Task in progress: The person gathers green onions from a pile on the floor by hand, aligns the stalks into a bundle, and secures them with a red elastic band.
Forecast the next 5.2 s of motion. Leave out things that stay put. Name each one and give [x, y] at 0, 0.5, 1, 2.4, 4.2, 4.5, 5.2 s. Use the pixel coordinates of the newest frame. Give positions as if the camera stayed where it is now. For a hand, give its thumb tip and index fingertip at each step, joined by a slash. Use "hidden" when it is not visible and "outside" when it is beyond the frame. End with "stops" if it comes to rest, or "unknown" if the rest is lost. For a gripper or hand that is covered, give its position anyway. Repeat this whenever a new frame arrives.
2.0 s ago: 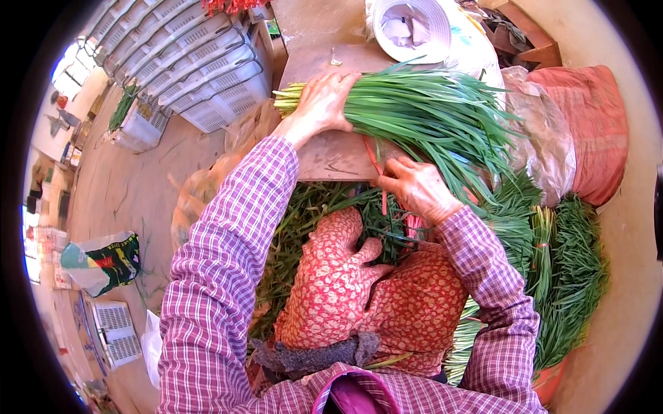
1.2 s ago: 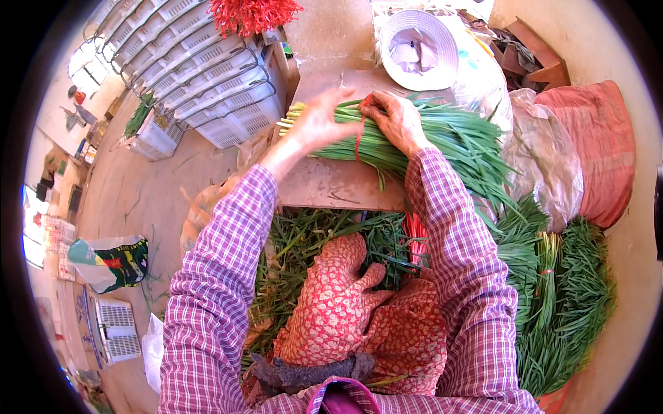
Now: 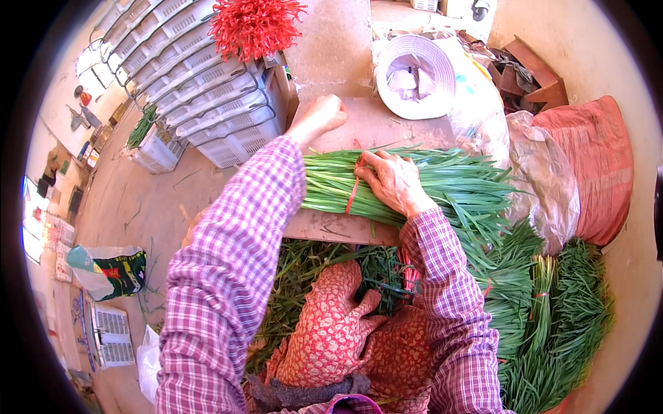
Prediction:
bundle of green onions: [399, 184] [403, 192] [406, 207] [400, 210] [388, 193] [382, 199] [386, 199]
red tie band: [353, 189] [347, 192] [356, 218] [363, 216] [353, 194] stops
left hand: [346, 120]/[338, 120] [364, 146]/[353, 143] [362, 173]/[358, 172] [366, 235]/[366, 185] [356, 222]/[349, 174] [314, 163]/[318, 146] [285, 181]/[285, 181]
right hand: [357, 171]/[363, 163] [354, 176]/[360, 168] [362, 199]/[370, 192] [366, 191]/[375, 188] [358, 168]/[362, 163] [372, 163]/[372, 162] [372, 161]/[373, 159]

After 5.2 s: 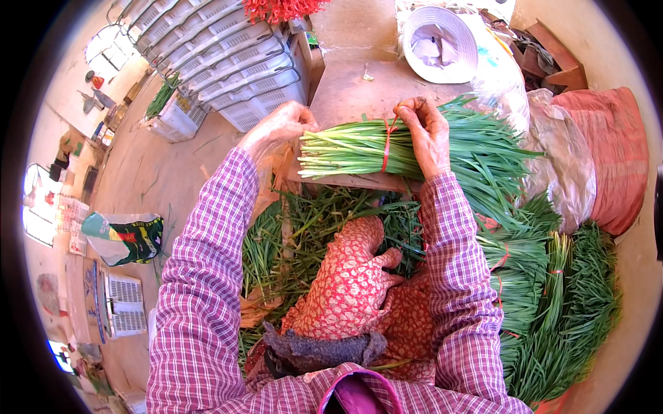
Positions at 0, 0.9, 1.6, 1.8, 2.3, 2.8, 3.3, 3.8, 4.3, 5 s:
bundle of green onions: [414, 147] [425, 145] [425, 141] [416, 142] [370, 152] [244, 122] [348, 52] [352, 46] [399, 56] [432, 144]
red tie band: [387, 143] [397, 119] [377, 140] [380, 144] [391, 159] [268, 200] [349, 113] [358, 95] [367, 84] [402, 145]
left hand: [314, 132]/[314, 132] [394, 127]/[388, 122] [357, 125]/[355, 114] [298, 169]/[297, 162] [324, 181]/[395, 208] [189, 84]/[221, 68] [316, 78]/[313, 48] [366, 78]/[338, 44] [401, 37]/[402, 31] [385, 179]/[379, 89]
right hand: [401, 109]/[402, 108] [404, 101]/[406, 100] [384, 110]/[381, 114] [395, 104]/[385, 105] [420, 101]/[399, 96] [312, 132]/[299, 141] [396, 83]/[389, 87] [398, 62]/[387, 60] [432, 96]/[418, 89] [402, 100]/[392, 102]

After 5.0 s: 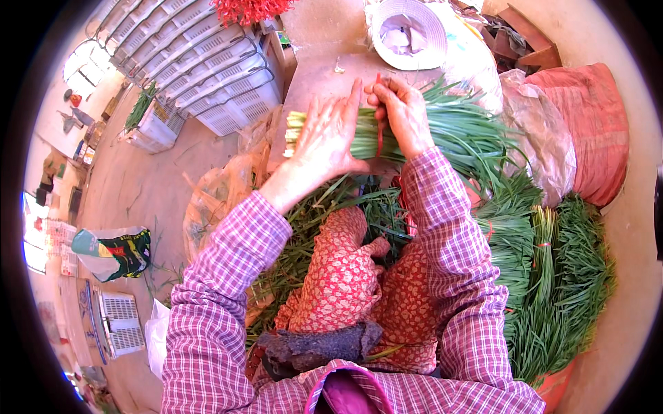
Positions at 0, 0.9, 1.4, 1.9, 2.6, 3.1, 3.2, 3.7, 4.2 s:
bundle of green onions: [409, 129] [393, 124] [391, 125] [397, 123] [399, 127] [411, 129] stops
red tie band: [380, 132] [374, 122] [371, 122] [372, 122] [373, 125] [375, 135] [375, 132] [377, 127] [381, 133]
single green onion leaf: hidden [341, 157] [300, 180] hidden hidden hidden hidden hidden hidden
left hand: [366, 167]/[355, 80] [313, 160]/[323, 167] [236, 204]/[242, 205] [357, 151]/[327, 70] [369, 152]/[362, 116] [371, 149]/[370, 121] [368, 146]/[366, 118] [372, 146]/[366, 117] [376, 143]/[367, 117]
right hand: [378, 89]/[368, 92] [366, 75]/[359, 79] [364, 76]/[358, 80] [368, 78]/[360, 81] [353, 78]/[349, 84] [374, 109]/[366, 107] [369, 105]/[367, 105] [366, 78]/[358, 85] [376, 116]/[367, 115]

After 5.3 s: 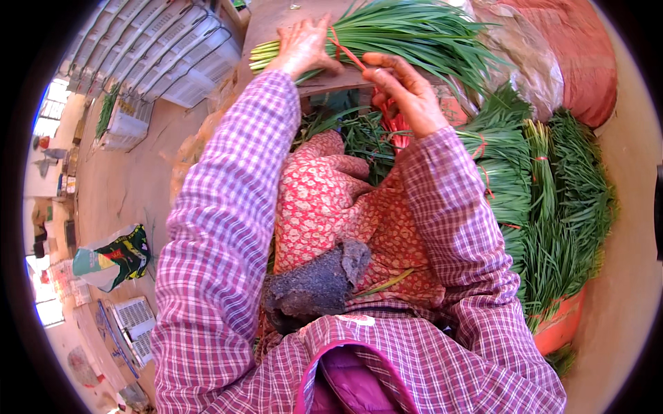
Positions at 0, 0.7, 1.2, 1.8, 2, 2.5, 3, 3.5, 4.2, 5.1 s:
bundle of green onions: [378, 36] [367, 51] [367, 51] [367, 51] [367, 51] [367, 51] [367, 51] [376, 27] [375, 33] [375, 33]
dark grey cloth: [314, 285] [314, 285] [321, 275] [230, 135] [182, 123] [197, 161] [214, 160] [316, 36] [299, 14] [348, 90]
left hand: [335, 68]/[325, 23] [239, 114]/[248, 111] [212, 172]/[232, 151] [173, 232]/[182, 207] [183, 214]/[193, 180] [168, 187]/[195, 155] [171, 179]/[188, 160] [327, 68]/[317, 23] [297, 51]/[292, 16] [292, 115]/[288, 65]
right hand: [379, 71]/[367, 65] [463, 115]/[453, 114] [352, 239]/[347, 226] [180, 58]/[201, 39] [133, 92]/[150, 67] [167, 182]/[164, 164] [235, 221]/[222, 207] [352, 43]/[349, 28] [358, 51]/[354, 31] [365, 83]/[351, 76]

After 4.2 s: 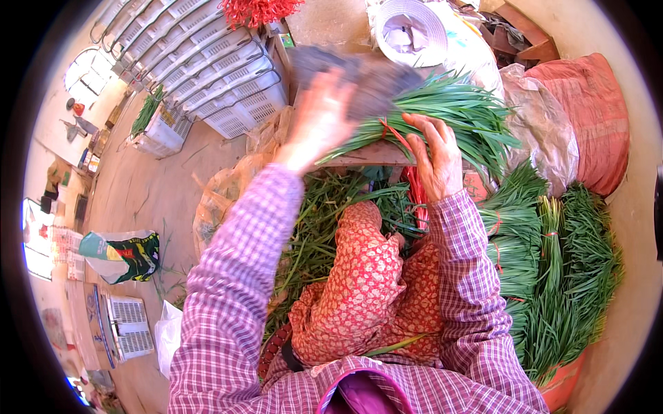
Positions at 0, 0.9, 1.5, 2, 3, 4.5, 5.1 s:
bundle of green onions: [420, 112] [420, 112] [406, 103] [192, 114] [145, 257] [225, 257] [194, 251]
red tie band: [385, 126] [385, 126] [362, 127] [219, 151] [151, 247] [237, 282] [210, 265]
dark grey cloth: [357, 83] [396, 171] [463, 168] [279, 248] [282, 215] [186, 212] [327, 114]
left hand: [351, 119]/[352, 84] [359, 202]/[350, 142] [384, 124]/[381, 81] [191, 132]/[205, 120] [129, 269]/[158, 230] [201, 267]/[220, 253] [178, 258]/[199, 243]
right hand: [411, 137]/[409, 117] [413, 170]/[399, 157] [446, 188]/[456, 166] [321, 278]/[296, 266] [285, 256]/[280, 213] [201, 224]/[182, 228] [331, 144]/[337, 111]

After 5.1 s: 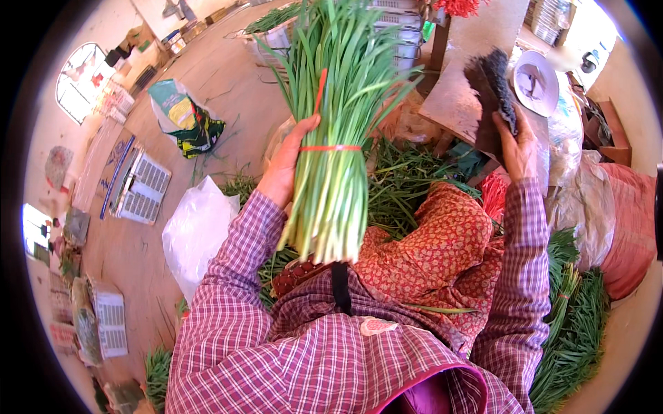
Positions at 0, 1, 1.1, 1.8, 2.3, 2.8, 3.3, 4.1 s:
bundle of green onions: [331, 124] [268, 110] [280, 104] [528, 109] [585, 295] [584, 340] [528, 358] [549, 413]
red tie band: [328, 148] [267, 102] [279, 95] [527, 112] [560, 303] hidden hidden outside
dark grey cloth: [492, 98] [342, 134] [361, 134] [440, 300] stops
left hand: [311, 121]/[328, 125] [232, 113]/[265, 98] [240, 107]/[280, 93] [530, 88]/[532, 100] [579, 296]/[578, 288] [566, 322]/[593, 310] [527, 350]/[536, 387] [578, 271]/[603, 278]
right hand: [495, 116]/[504, 100] [345, 150]/[331, 154] [357, 160]/[345, 154] [496, 331]/[518, 301] [569, 320]/[565, 294] [556, 361]/[588, 357] [486, 379]/[521, 373] outside

